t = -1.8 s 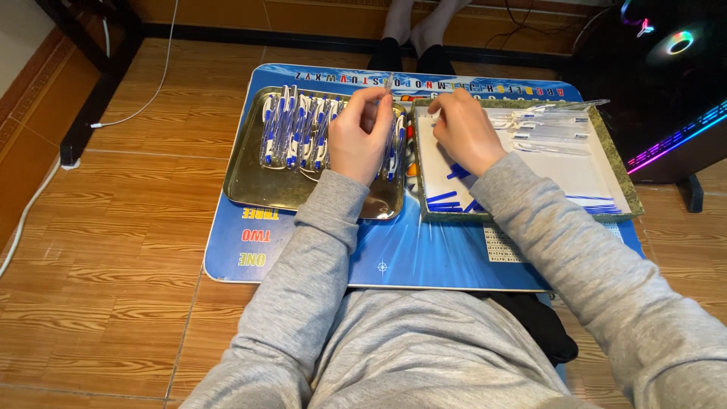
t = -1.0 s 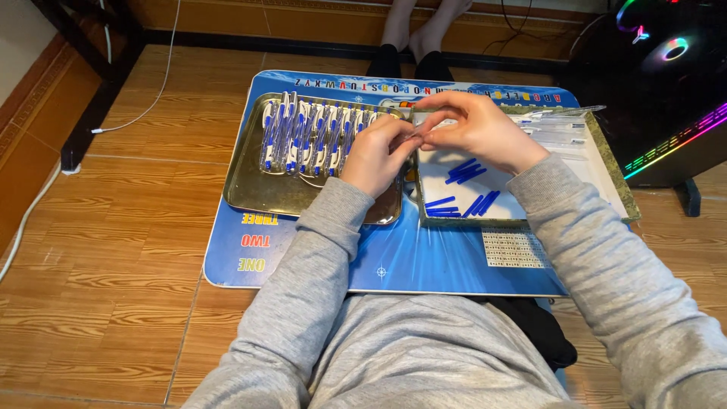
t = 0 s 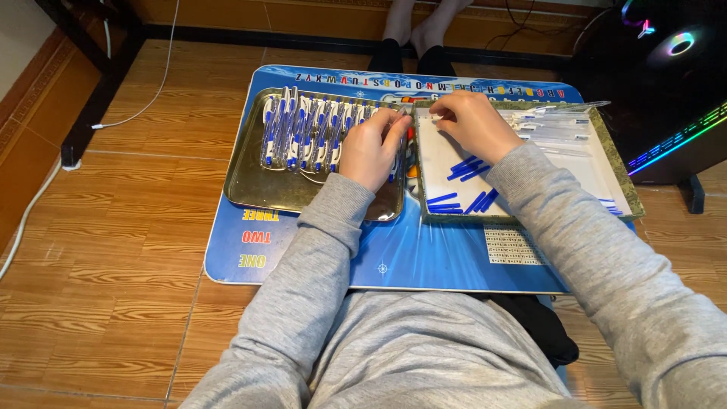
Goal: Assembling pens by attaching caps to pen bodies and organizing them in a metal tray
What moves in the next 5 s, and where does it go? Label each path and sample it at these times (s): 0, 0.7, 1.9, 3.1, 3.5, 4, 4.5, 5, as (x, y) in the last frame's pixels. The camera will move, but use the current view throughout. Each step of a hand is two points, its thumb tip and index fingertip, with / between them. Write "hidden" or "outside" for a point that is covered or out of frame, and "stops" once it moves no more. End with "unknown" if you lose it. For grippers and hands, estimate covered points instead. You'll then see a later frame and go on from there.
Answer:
clear pen body with white clip: hidden (404, 108) (374, 119) (420, 113) (417, 117) (414, 116) (407, 121) (420, 141)
thin blue ink refill: hidden hidden hidden hidden hidden (577, 210) (574, 194) (459, 134)
left hand: (409, 121)/(405, 127) (408, 115)/(406, 117) (326, 84)/(355, 109) (411, 132)/(426, 100) (415, 131)/(426, 104) (411, 130)/(422, 103) (412, 129)/(416, 111) (434, 144)/(441, 132)
right hand: (439, 123)/(434, 112) (421, 116)/(414, 103) (419, 123)/(411, 121) (449, 101)/(444, 96) (468, 122)/(466, 117) (548, 215)/(551, 209) (541, 185)/(540, 182) (461, 141)/(454, 129)

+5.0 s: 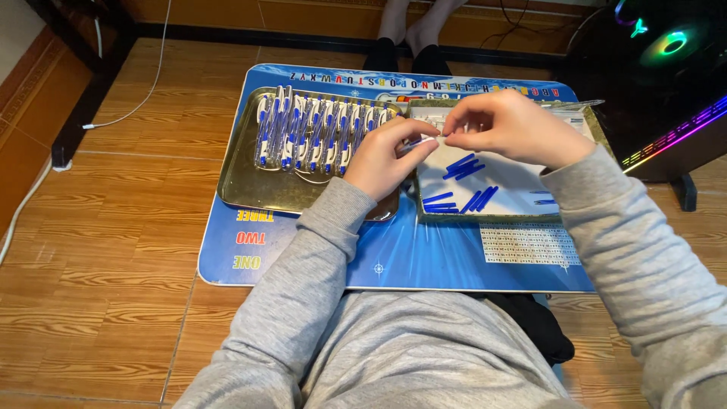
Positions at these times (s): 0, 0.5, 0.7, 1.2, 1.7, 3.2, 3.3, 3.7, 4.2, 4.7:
clear pen body with white clip: (416, 142) (410, 151) (402, 146) (412, 149) (417, 147) (403, 126) (409, 130) (416, 130) stops
thin blue ink refill: (454, 134) (450, 137) (448, 140) (442, 146) hidden hidden hidden hidden hidden hidden
short blue pen cap piece: hidden hidden hidden hidden (460, 160) (460, 164) (458, 148) (464, 112) (455, 115) (447, 120)
left hand: (429, 145)/(436, 133) (430, 149)/(432, 143) (426, 144)/(425, 139) (428, 145)/(432, 138) (433, 149)/(434, 139) (427, 116)/(430, 112) (433, 124)/(437, 117) (441, 131)/(444, 120) (438, 126)/(440, 117) (438, 132)/(438, 122)
right hand: (456, 142)/(449, 130) (447, 147)/(441, 145) (464, 134)/(458, 136) (444, 152)/(449, 162) (454, 139)/(441, 131) (468, 167)/(468, 161) (466, 159)/(464, 150) (462, 115)/(458, 108) (468, 106)/(464, 95) (456, 118)/(448, 124)

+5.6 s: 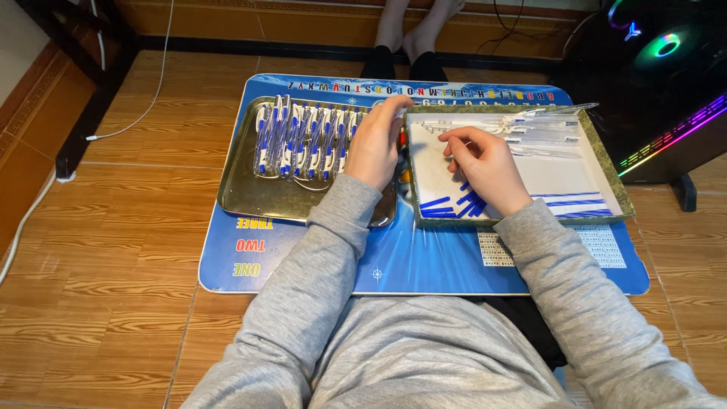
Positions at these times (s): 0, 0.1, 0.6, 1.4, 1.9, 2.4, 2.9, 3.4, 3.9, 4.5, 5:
clear pen body with white clip: (400, 115) (402, 116) (368, 106) (350, 130) hidden hidden hidden hidden hidden hidden hidden
clear pen body with white clip: hidden hidden hidden hidden hidden (545, 142) (538, 132) (441, 99) (402, 108) (401, 113) (403, 114)
left hand: (399, 118)/(412, 96) (402, 121)/(412, 91) (367, 118)/(365, 108) (350, 127)/(348, 120) (350, 148)/(356, 126) (359, 140)/(362, 127) (367, 134)/(373, 119) (446, 106)/(444, 88) (414, 109)/(409, 98) (412, 111)/(409, 103) (413, 113)/(410, 105)
right hand: (452, 142)/(440, 139) (451, 143)/(440, 140) (450, 144)/(440, 142) (450, 147)/(439, 143) (463, 143)/(457, 137) (530, 144)/(536, 120) (533, 136)/(536, 128) (441, 127)/(444, 115) (425, 158)/(419, 148) (430, 144)/(426, 145) (438, 149)/(431, 148)

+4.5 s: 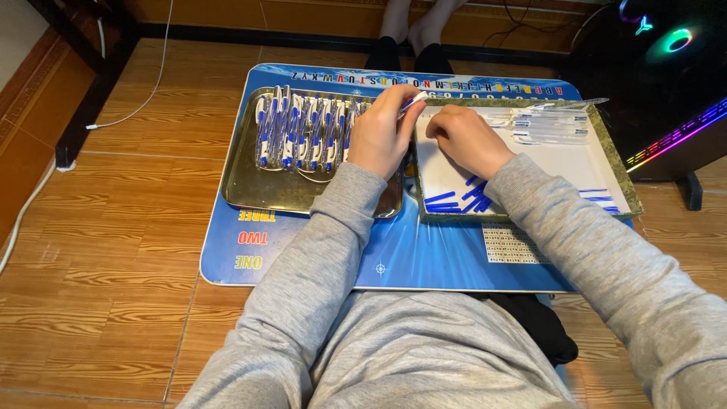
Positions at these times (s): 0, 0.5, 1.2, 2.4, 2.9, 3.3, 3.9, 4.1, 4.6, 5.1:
clear pen body with white clip: (410, 103) (412, 105) (418, 114) (423, 119) (420, 117) (419, 118) (418, 123) (419, 123) (434, 138) (437, 142)
thin blue ink refill: hidden hidden hidden hidden hidden hidden (584, 210) (583, 208) (493, 141) (470, 138)
left hand: (422, 102)/(419, 93) (422, 104)/(419, 95) (429, 116)/(429, 109) (436, 118)/(432, 109) (437, 117)/(435, 107) (439, 118)/(437, 109) (439, 121)/(439, 112) (440, 121)/(439, 112) (452, 137)/(450, 135) (453, 142)/(451, 139)
right hand: (438, 136)/(434, 137) (446, 142)/(438, 140) (443, 119)/(435, 93) (449, 103)/(441, 79) (453, 104)/(447, 81) (541, 189)/(541, 172) (570, 210)/(571, 209) (570, 208)/(572, 210) (508, 147)/(499, 146) (476, 143)/(477, 143)

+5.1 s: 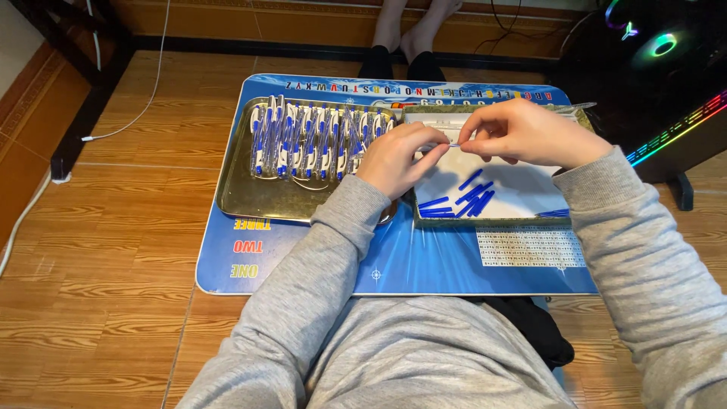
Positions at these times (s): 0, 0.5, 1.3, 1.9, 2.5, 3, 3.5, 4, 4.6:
clear pen body with white clip: (427, 149) (418, 142) (411, 130) (421, 147) (416, 136) stops
short blue pen cap piece: (470, 180) (470, 180) (470, 180) (458, 151) (458, 127) (471, 118) (457, 133) (458, 122) (451, 123)
left hand: (443, 148)/(441, 145) (437, 136)/(440, 131) (430, 126)/(426, 118) (441, 142)/(442, 138) (441, 134)/(446, 125) stops
right hand: (465, 149)/(466, 149) (463, 74)/(450, 90) (477, 179)/(472, 167) (474, 156)/(470, 142) (470, 125)/(468, 115) (476, 106)/(467, 103) (457, 136)/(455, 124) (461, 123)/(459, 108) (457, 121)/(463, 111)

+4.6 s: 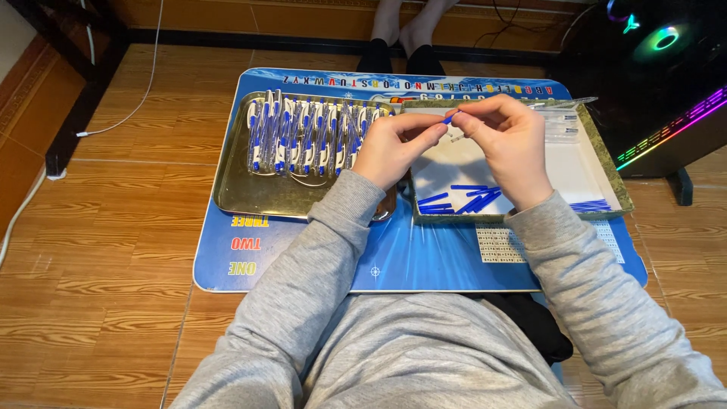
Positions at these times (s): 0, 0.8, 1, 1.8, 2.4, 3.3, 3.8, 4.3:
clear pen body with white clip: (418, 130) (403, 103) (385, 98) (318, 84) (223, 88) (275, 115) hidden hidden
left hand: (440, 130)/(444, 119) (414, 113)/(411, 83) (398, 109)/(393, 78) (331, 95)/(319, 74) (246, 81)/(229, 79) (300, 128)/(296, 125) (407, 130)/(403, 125) (447, 159)/(435, 157)
right hand: (457, 116)/(463, 106) (462, 143)/(468, 108) (468, 142)/(463, 119) (476, 142)/(463, 137) (473, 143)/(460, 137) (481, 120)/(471, 116) unknown

